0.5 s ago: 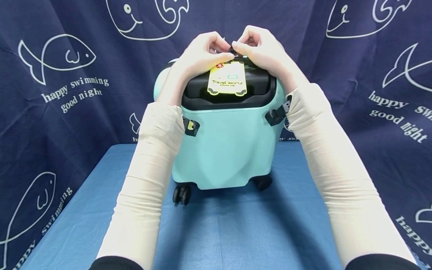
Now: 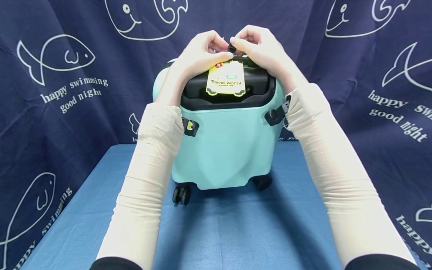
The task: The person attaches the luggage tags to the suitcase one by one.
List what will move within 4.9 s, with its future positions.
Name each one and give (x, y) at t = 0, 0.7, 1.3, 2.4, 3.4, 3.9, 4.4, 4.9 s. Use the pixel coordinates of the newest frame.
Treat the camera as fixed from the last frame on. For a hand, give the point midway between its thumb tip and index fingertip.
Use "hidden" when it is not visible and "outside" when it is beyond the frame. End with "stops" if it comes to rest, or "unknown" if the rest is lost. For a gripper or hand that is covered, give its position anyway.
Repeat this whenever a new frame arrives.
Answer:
left hand: (232, 50) (232, 51) (233, 51) (231, 50) (230, 43) (227, 47) (229, 93) (224, 88)

